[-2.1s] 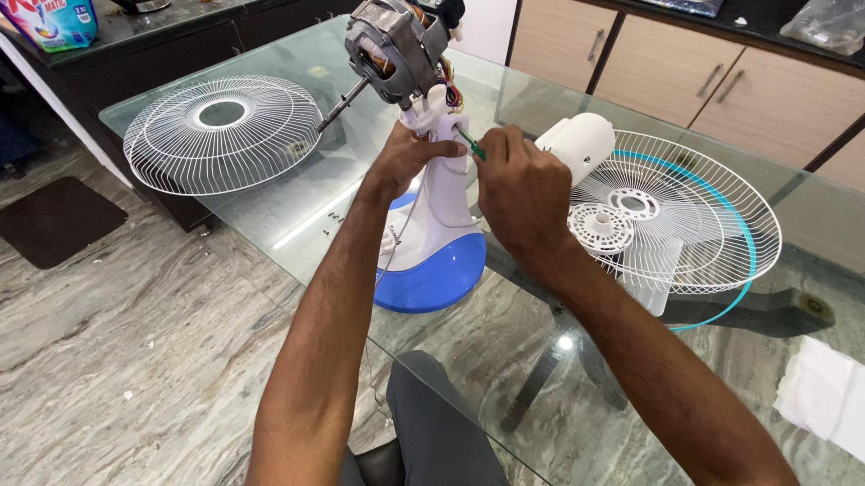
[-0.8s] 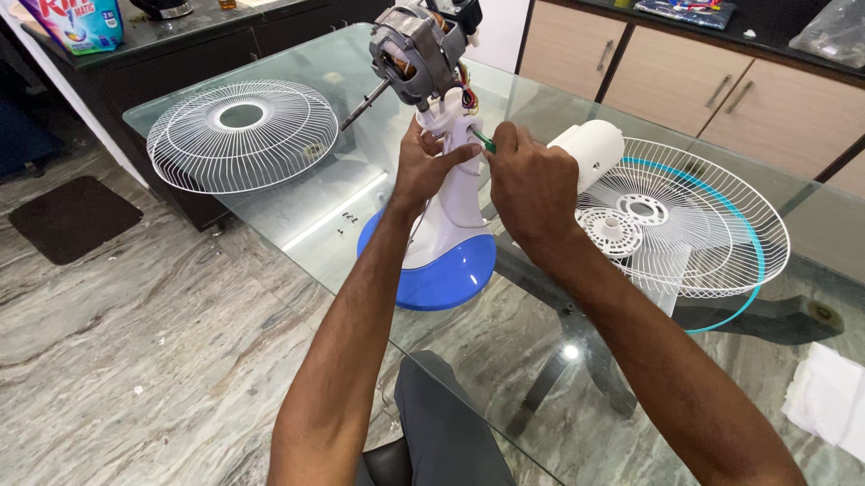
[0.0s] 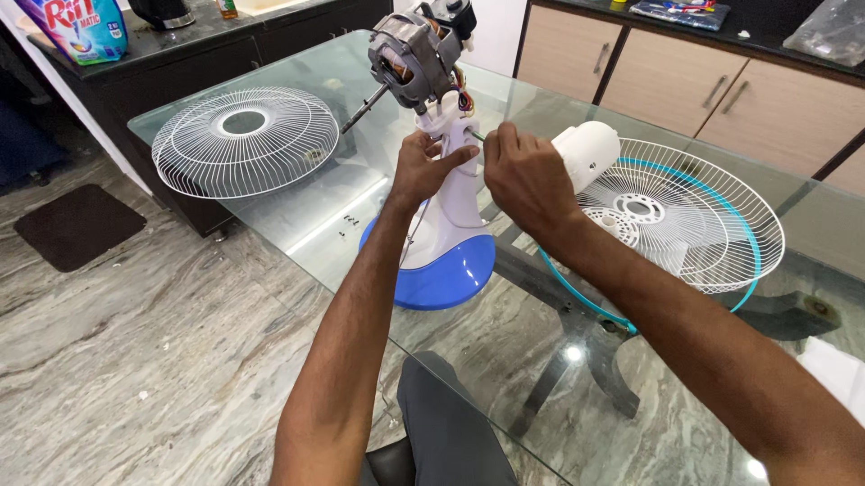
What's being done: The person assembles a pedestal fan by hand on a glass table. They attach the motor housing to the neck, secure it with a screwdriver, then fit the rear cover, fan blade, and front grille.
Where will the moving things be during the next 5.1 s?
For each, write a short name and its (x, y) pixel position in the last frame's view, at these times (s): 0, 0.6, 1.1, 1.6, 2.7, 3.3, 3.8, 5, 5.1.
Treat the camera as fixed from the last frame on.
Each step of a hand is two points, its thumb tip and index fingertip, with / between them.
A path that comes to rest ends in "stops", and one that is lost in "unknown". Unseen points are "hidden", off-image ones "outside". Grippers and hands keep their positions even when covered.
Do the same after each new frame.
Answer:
right hand: (500, 157)/(506, 142) (478, 149)/(498, 161) (492, 156)/(497, 147) (478, 146)/(488, 162) (477, 142)/(477, 148) (493, 157)/(494, 140) (477, 154)/(490, 156) stops

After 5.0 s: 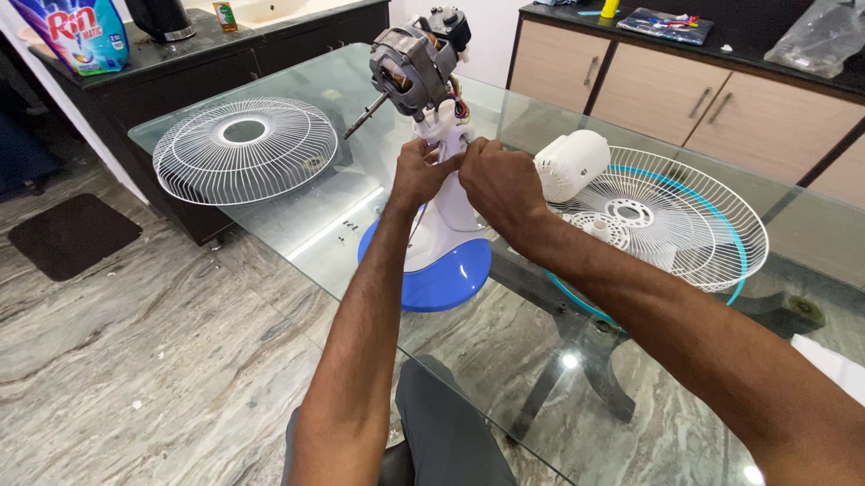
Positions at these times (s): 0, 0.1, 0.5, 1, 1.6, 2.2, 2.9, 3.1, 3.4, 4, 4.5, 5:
green-handled screwdriver: (466, 143) (468, 142) (469, 142) (478, 160) (494, 243) (494, 245) (497, 230) (497, 231) hidden hidden hidden hidden
white fan stand with blue base and motor: (450, 203) (451, 204) (452, 204) (454, 204) (458, 204) (463, 192) (471, 171) (467, 176) (464, 179) (468, 175) (467, 179) (462, 179)
left hand: (464, 158)/(452, 137) (465, 157)/(451, 141) (465, 160)/(452, 142) (466, 163)/(450, 147) (463, 236)/(435, 202) (465, 222)/(439, 192) (471, 201)/(451, 169) (464, 231)/(442, 184) (457, 249)/(407, 203) (449, 254)/(403, 211) (447, 260)/(395, 219) (470, 270)/(470, 237)
right hand: (483, 166)/(493, 161) (480, 161)/(489, 157) (484, 165)/(490, 160) (481, 177)/(493, 178) (468, 259)/(496, 237) (461, 259)/(495, 226) (467, 234)/(501, 207) (465, 235)/(499, 209) (467, 234)/(499, 213) (492, 233)/(490, 214) (492, 254)/(488, 239) (492, 254)/(501, 239)

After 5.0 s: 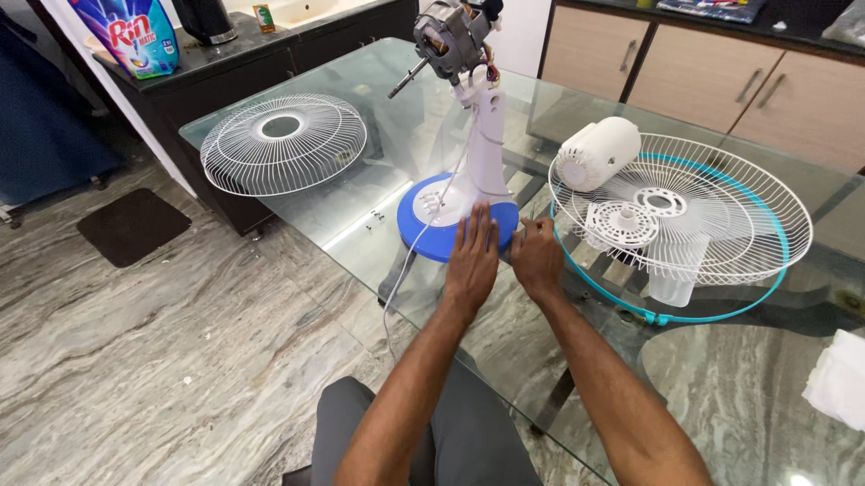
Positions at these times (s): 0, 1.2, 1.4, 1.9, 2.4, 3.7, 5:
round white perforated plate: (623, 223) (623, 223) (623, 223) (623, 223) (613, 223) (530, 161) (466, 172)
left hand: (491, 249)/(492, 215) (493, 266)/(474, 222) (494, 264)/(474, 222) (493, 263)/(473, 223) (493, 261)/(473, 222) (466, 192)/(471, 192) (455, 198)/(446, 182)
right hand: (514, 233)/(523, 219) (513, 234)/(523, 225) (513, 230)/(522, 221) (564, 195)/(579, 178) (613, 218)/(636, 216) (532, 178)/(542, 153) (474, 190)/(476, 163)

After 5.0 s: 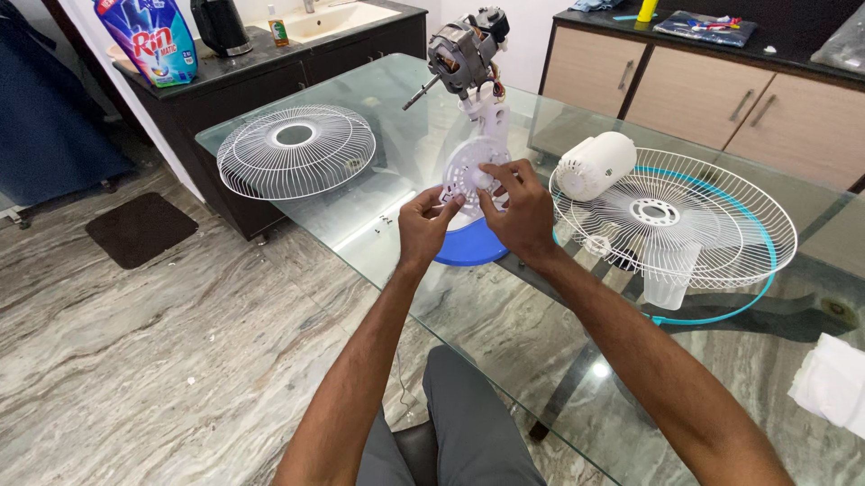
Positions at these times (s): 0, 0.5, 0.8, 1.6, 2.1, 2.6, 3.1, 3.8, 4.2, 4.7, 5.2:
white fan stand with blue base and motor: (489, 132) (489, 132) (489, 132) (489, 132) (489, 132) (489, 132) (489, 132) (489, 132) (489, 132) (489, 132) (502, 101)
white cylindrical motor cover: (596, 165) (596, 165) (596, 165) (601, 151) (573, 96) (503, 162) (498, 145) (586, 74) (587, 47) (565, 37) (555, 28)
round white perforated plate: (476, 173) (591, 193) (600, 225) stops
left hand: (461, 200)/(452, 185) (466, 213)/(452, 197) (480, 216)/(469, 202) (491, 240)/(473, 213) (484, 195)/(480, 177) (496, 196)/(478, 166) (500, 192)/(459, 158) (492, 171)/(441, 135) (463, 137)/(423, 114) (479, 104)/(437, 77) (476, 93)/(441, 68)
right hand: (480, 192)/(483, 166) (596, 196)/(609, 181) (602, 225)/(614, 216) (582, 186)/(601, 179) (571, 130)/(598, 140) (536, 206)/(559, 167) (536, 179)/(516, 174) (641, 88)/(602, 75) (624, 51)/(615, 47) (589, 37)/(597, 35) (585, 22)/(584, 25)

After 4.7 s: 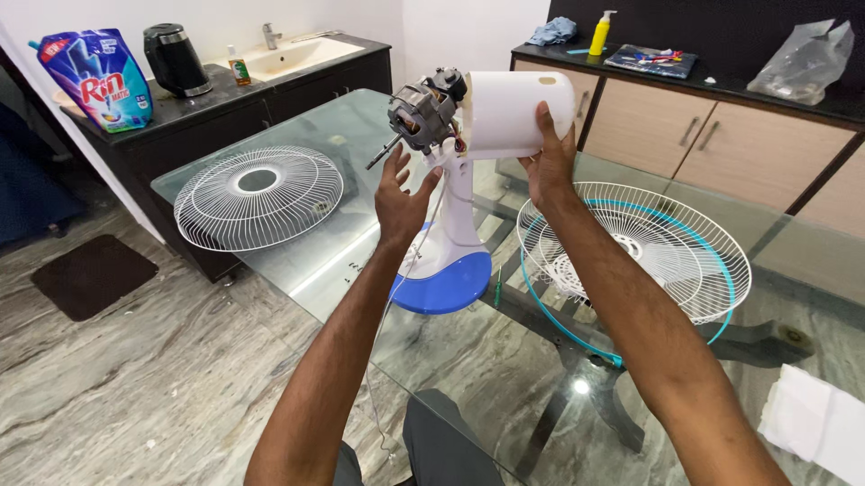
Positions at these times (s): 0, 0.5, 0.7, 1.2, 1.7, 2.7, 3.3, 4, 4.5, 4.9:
white cylindrical motor cover: (519, 115) (509, 104) (505, 101) (480, 93) (457, 102) (445, 94) (441, 104) (433, 113) stops
left hand: (440, 173)/(397, 145) (437, 160)/(401, 135) (436, 155)/(400, 136) (433, 156)/(397, 147) (392, 153)/(388, 158) (391, 134)/(397, 162) (390, 141)/(397, 171) (405, 174)/(383, 170) (436, 180)/(381, 153) (426, 229)/(406, 212)
right hand: (543, 111)/(551, 102) (538, 96)/(538, 92) (535, 92)/(532, 91) (514, 78)/(511, 83) (490, 85)/(488, 86) (476, 83)/(474, 77) (473, 101)/(476, 89) (464, 107)/(466, 96) (474, 175)/(495, 161) (447, 230)/(481, 210)

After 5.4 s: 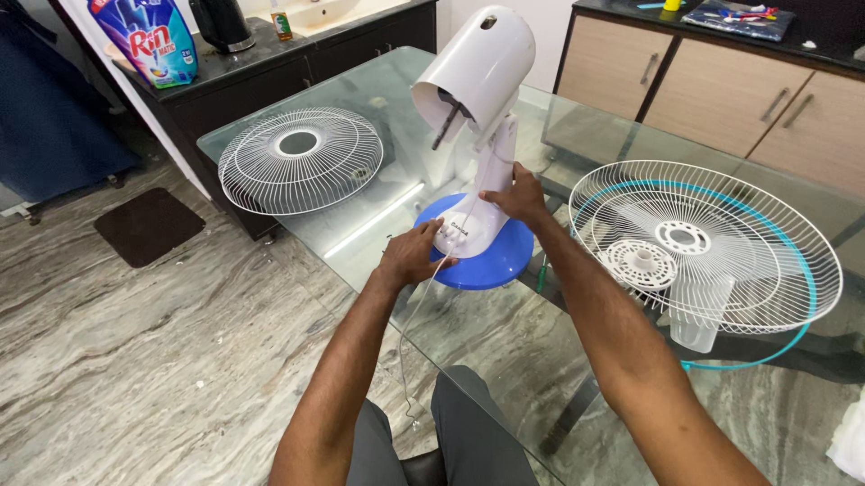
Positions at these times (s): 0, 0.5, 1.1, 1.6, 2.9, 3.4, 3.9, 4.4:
white fan stand with blue base and motor: (493, 178) (487, 189) (479, 188) (474, 195) stops
white cylindrical motor cover: (474, 73) (474, 73) (474, 73) (492, 84) (493, 62) (494, 65) (495, 61) (495, 57)
left hand: (458, 265)/(438, 218) (451, 268)/(438, 217) (478, 175)/(451, 119) (476, 174)/(471, 147) (487, 175)/(473, 140) stops
right hand: (481, 196)/(501, 171) (492, 212)/(488, 187) (499, 165)/(513, 128) (465, 148)/(469, 138) (464, 129)/(471, 117) (467, 128)/(473, 115) (465, 125)/(474, 109) (466, 117)/(472, 118)

